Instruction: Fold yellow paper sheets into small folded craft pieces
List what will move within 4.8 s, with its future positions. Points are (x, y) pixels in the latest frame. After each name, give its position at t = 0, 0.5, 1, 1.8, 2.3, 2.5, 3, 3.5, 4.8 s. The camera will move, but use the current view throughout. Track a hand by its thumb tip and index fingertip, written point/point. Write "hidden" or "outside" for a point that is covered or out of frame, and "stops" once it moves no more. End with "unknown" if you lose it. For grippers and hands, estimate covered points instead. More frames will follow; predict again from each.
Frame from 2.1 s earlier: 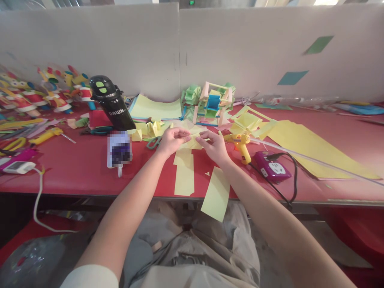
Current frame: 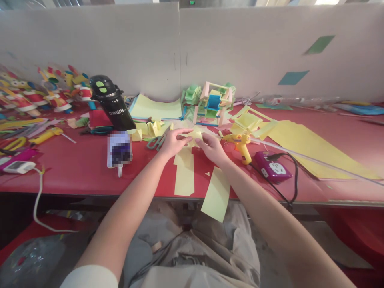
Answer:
small folded yellow paper piece: (196, 136) (196, 138) (193, 139) (194, 143) (197, 145) (196, 143) (197, 143) (193, 139) (191, 144)
left hand: (194, 137)/(193, 131) (196, 137)/(195, 134) (194, 134)/(194, 133) (196, 137)/(196, 135) (196, 138)/(196, 138) (195, 136)/(196, 137) (195, 134)/(196, 136) (191, 135)/(191, 130) (194, 138)/(191, 140)

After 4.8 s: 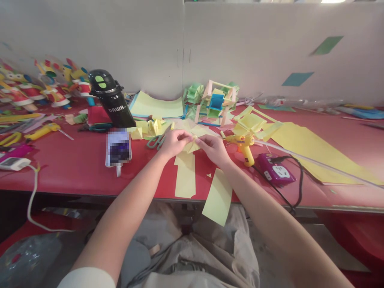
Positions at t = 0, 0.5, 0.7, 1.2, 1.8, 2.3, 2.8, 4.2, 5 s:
large pale yellow paper sheet: (157, 106) (157, 106) (157, 106) (157, 106) (157, 106) (157, 106) (157, 106) (189, 110) (189, 143)
left hand: (196, 138)/(193, 140) (192, 135)/(189, 140) (194, 138)/(190, 144) (179, 123)/(178, 127) (180, 117)/(178, 114) (182, 115)/(178, 115) (182, 115)/(180, 117) (208, 131)/(205, 135) (180, 135)/(179, 127)
right hand: (195, 140)/(196, 144) (196, 139)/(195, 143) (197, 140)/(194, 142) (198, 137)/(196, 142) (195, 139)/(193, 146) (195, 140)/(192, 145) (194, 139)/(191, 146) (210, 127)/(203, 130) (212, 132)/(211, 131)

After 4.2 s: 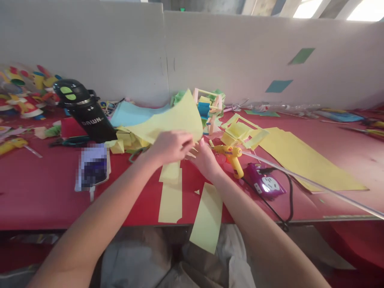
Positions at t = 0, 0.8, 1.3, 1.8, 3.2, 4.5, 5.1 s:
large pale yellow paper sheet: (170, 124) (172, 158) (167, 164) (175, 161) (177, 160) (181, 160) (181, 160)
left hand: (192, 144)/(189, 149) (165, 147)/(164, 138) (178, 150)/(180, 143) (178, 144)/(182, 135) (178, 147)/(171, 138) (172, 139)/(173, 138) (171, 138)/(172, 140)
right hand: (195, 141)/(188, 143) (198, 145)/(197, 143) unknown

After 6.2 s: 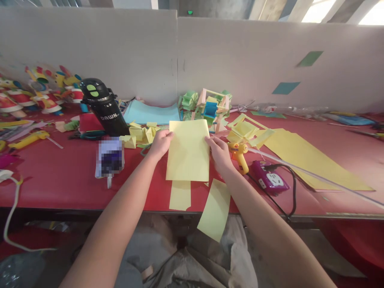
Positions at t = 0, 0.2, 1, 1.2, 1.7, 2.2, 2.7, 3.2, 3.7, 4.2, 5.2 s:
large pale yellow paper sheet: (188, 150) (184, 150) (184, 152) (184, 152) (184, 154) (184, 155) (183, 157) (184, 151) (181, 145) (178, 139) (173, 130)
left hand: (175, 132)/(170, 140) (171, 132)/(166, 139) (173, 132)/(170, 139) (173, 132)/(170, 139) (175, 134)/(171, 141) (175, 134)/(173, 141) (177, 136)/(174, 142) (171, 132)/(166, 139) (166, 128)/(163, 135) (161, 125)/(157, 134) (153, 121)/(149, 131)
right hand: (206, 136)/(205, 145) (204, 136)/(205, 147) (206, 137)/(204, 142) (207, 137)/(205, 143) (210, 137)/(208, 142) (211, 138)/(209, 138) (214, 135)/(210, 140) (204, 138)/(203, 146) (198, 141)/(201, 152) stops

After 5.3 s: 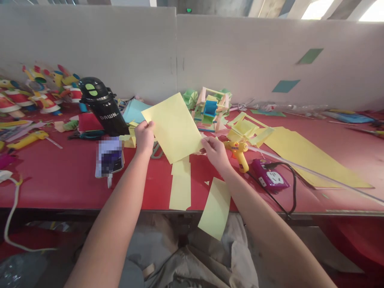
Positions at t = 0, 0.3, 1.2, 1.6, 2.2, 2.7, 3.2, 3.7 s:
large pale yellow paper sheet: (174, 128) (177, 124) (178, 154) (180, 158) (180, 159) (185, 147) (181, 148) (182, 160)
left hand: (154, 121)/(151, 128) (142, 112)/(158, 117) (171, 133)/(167, 135) (177, 136)/(180, 132) (181, 141)/(183, 142) (162, 133)/(162, 134) (174, 127)/(166, 116) (177, 132)/(175, 133)
right hand: (201, 138)/(201, 145) (208, 134)/(206, 139) (203, 146)/(200, 145) (198, 146)/(194, 147) (197, 146)/(191, 147) (206, 142)/(201, 144) (201, 143)/(197, 144) (195, 146)/(191, 147)

